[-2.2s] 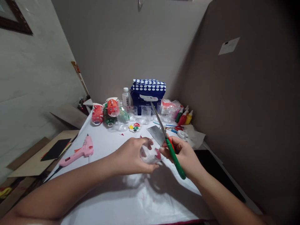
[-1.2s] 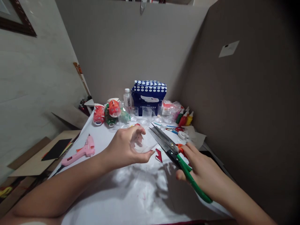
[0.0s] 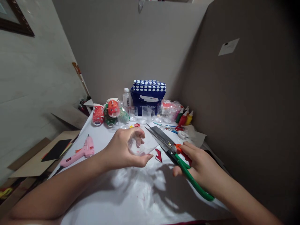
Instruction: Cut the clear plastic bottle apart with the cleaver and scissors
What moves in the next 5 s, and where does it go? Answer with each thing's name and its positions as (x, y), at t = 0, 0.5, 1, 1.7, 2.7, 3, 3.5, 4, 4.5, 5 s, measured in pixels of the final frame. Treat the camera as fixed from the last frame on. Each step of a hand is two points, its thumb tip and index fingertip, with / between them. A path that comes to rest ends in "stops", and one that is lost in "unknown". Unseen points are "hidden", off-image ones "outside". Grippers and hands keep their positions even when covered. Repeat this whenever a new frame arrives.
green and orange scissors: (177, 156) (179, 159) (179, 160) (177, 161) (181, 160) (186, 154) (178, 143) (166, 142) (178, 135) (180, 152)
clear plastic bottle section: (142, 143) (141, 143) (139, 146) (140, 155) (138, 149) (137, 142) (147, 154) (150, 161) (137, 142) (136, 136)
left hand: (148, 156)/(144, 140) (146, 158)/(144, 142) (142, 161)/(143, 145) (138, 176)/(143, 158) (139, 166)/(144, 148) (146, 156)/(144, 134) (155, 165)/(154, 142) (155, 184)/(158, 167) (150, 151)/(147, 141) (144, 144)/(143, 137)
right hand: (169, 168)/(179, 162) (171, 167)/(182, 167) (173, 169)/(183, 168) (168, 180)/(182, 165) (174, 174)/(180, 164) (187, 165)/(174, 158) (160, 147)/(163, 145) (163, 155)/(158, 148) (172, 134)/(168, 141) (173, 161)/(172, 155)

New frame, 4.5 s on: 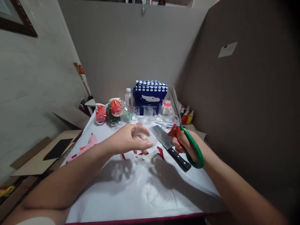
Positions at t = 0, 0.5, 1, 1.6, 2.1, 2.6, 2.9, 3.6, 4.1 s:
green and orange scissors: (181, 129) (182, 146) (165, 157) stops
clear plastic bottle section: (142, 137) (141, 132) (136, 129) (139, 130) (140, 133) (141, 138) stops
clear threaded bottle neck: hidden hidden hidden hidden (165, 126) (163, 141) (162, 145) (157, 148) (150, 134)
black smartphone: (216, 158) (216, 158) (216, 158) (216, 158) (216, 158) (216, 158) (216, 158) (216, 158) (213, 167)
left hand: (154, 146)/(150, 137) (149, 140)/(146, 134) (142, 135)/(141, 128) (147, 137)/(143, 130) (145, 144)/(142, 132) (141, 146)/(144, 126) (150, 147)/(153, 126) (162, 153)/(164, 155) (156, 140)/(155, 133)
right hand: (174, 131)/(170, 138) (175, 156)/(174, 152) (170, 161)/(169, 155) (175, 138)/(174, 133) (161, 126)/(161, 122) (166, 145)/(167, 136) (164, 147)/(161, 137) (158, 157)/(162, 146) (211, 171)/(220, 163)

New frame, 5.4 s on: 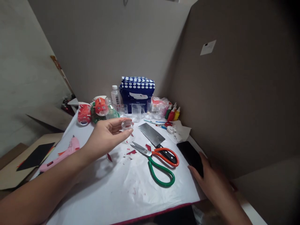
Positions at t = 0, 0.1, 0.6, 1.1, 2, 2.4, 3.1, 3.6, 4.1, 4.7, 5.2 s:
green and orange scissors: (152, 157) (152, 157) (152, 157) (152, 157) (152, 157) (152, 157) (153, 156) (160, 156) (167, 147) (157, 136) (162, 134)
clear threaded bottle neck: (127, 126) (127, 125) (127, 124) (126, 125) (146, 165) (147, 164) (139, 149) (133, 143) (137, 150) (138, 144) (139, 145)
black smartphone: (191, 157) (192, 160) (188, 159) (192, 158) (198, 161) stops
left hand: (134, 130)/(132, 120) (133, 130)/(132, 120) (133, 129)/(132, 120) (133, 130)/(132, 121) (151, 176)/(154, 175) (152, 176)/(154, 177) (144, 156)/(142, 159) (138, 151)/(131, 155) (141, 158)/(130, 160) (137, 147)/(142, 138) (141, 151)/(142, 152)
right hand: (193, 164)/(200, 154) (194, 167)/(201, 156) (191, 168)/(191, 154) (193, 166)/(197, 153) (153, 179)/(153, 154) (147, 171)/(145, 153) (164, 167)/(158, 153) (170, 169)/(166, 153) (153, 159)/(155, 159) (142, 145)/(145, 143) (146, 142)/(148, 140)

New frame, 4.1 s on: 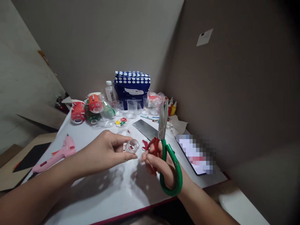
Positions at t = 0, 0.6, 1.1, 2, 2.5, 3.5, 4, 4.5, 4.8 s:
green and orange scissors: (162, 142) (152, 131) (157, 130) (148, 134) (136, 146) (148, 141) (144, 144) stops
clear threaded bottle neck: (132, 146) (133, 141) (134, 142) (131, 147) (131, 155) (119, 125) (119, 126) (121, 130) (120, 131)
left hand: (136, 154)/(125, 157) (132, 144)/(137, 134) (136, 147)/(137, 148) (131, 150)/(138, 149) (129, 160)/(131, 158) (123, 131)/(123, 121) (128, 130)/(122, 126) (125, 133)/(118, 132) (126, 135)/(118, 133)
right hand: (148, 154)/(150, 155) (136, 141)/(140, 139) (140, 138)/(143, 136) (135, 142)/(136, 145) (133, 156)/(136, 152) (137, 155)/(138, 142) (134, 160)/(141, 144) (136, 155)/(145, 148) (139, 153)/(147, 150)

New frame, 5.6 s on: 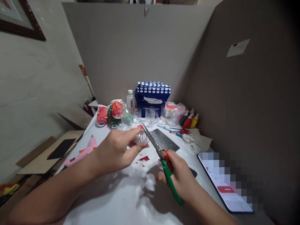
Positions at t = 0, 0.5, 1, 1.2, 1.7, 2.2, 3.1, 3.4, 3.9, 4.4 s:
clear threaded bottle neck: (142, 138) (143, 146) (140, 148) (138, 149) (146, 135) (147, 140) (144, 144) (147, 133) stops
left hand: (145, 145)/(143, 140) (144, 152)/(139, 154) (142, 155)/(141, 157) (139, 157)/(138, 158) (149, 142)/(147, 130) (150, 149)/(146, 143) (144, 152)/(140, 153) (148, 142)/(148, 128) (150, 142)/(147, 127) (152, 144)/(147, 128)
right hand: (154, 172)/(165, 166) (153, 174)/(162, 160) (155, 170)/(165, 167) (155, 170)/(166, 169) (156, 167)/(163, 169) (158, 169)/(164, 162) (157, 169)/(172, 168) (156, 162)/(171, 165) (155, 164)/(168, 165) (155, 165)/(168, 166)

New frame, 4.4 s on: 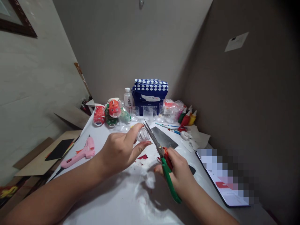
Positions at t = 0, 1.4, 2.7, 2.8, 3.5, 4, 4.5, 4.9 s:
clear threaded bottle neck: (143, 134) (138, 146) (144, 140) (144, 139) (140, 145) (144, 132) (144, 131) (145, 138)
left hand: (149, 143)/(144, 127) (141, 153)/(136, 155) (146, 147)/(142, 145) (146, 148)/(140, 147) (140, 152)/(137, 152) (146, 139)/(146, 127) (147, 138)/(145, 126) (147, 143)/(145, 141)
right hand: (153, 164)/(166, 165) (157, 166)/(169, 165) (157, 167)/(166, 162) (157, 165)/(167, 163) (158, 164)/(170, 166) (155, 160)/(165, 164) (154, 163)/(162, 166) (156, 168)/(161, 157)

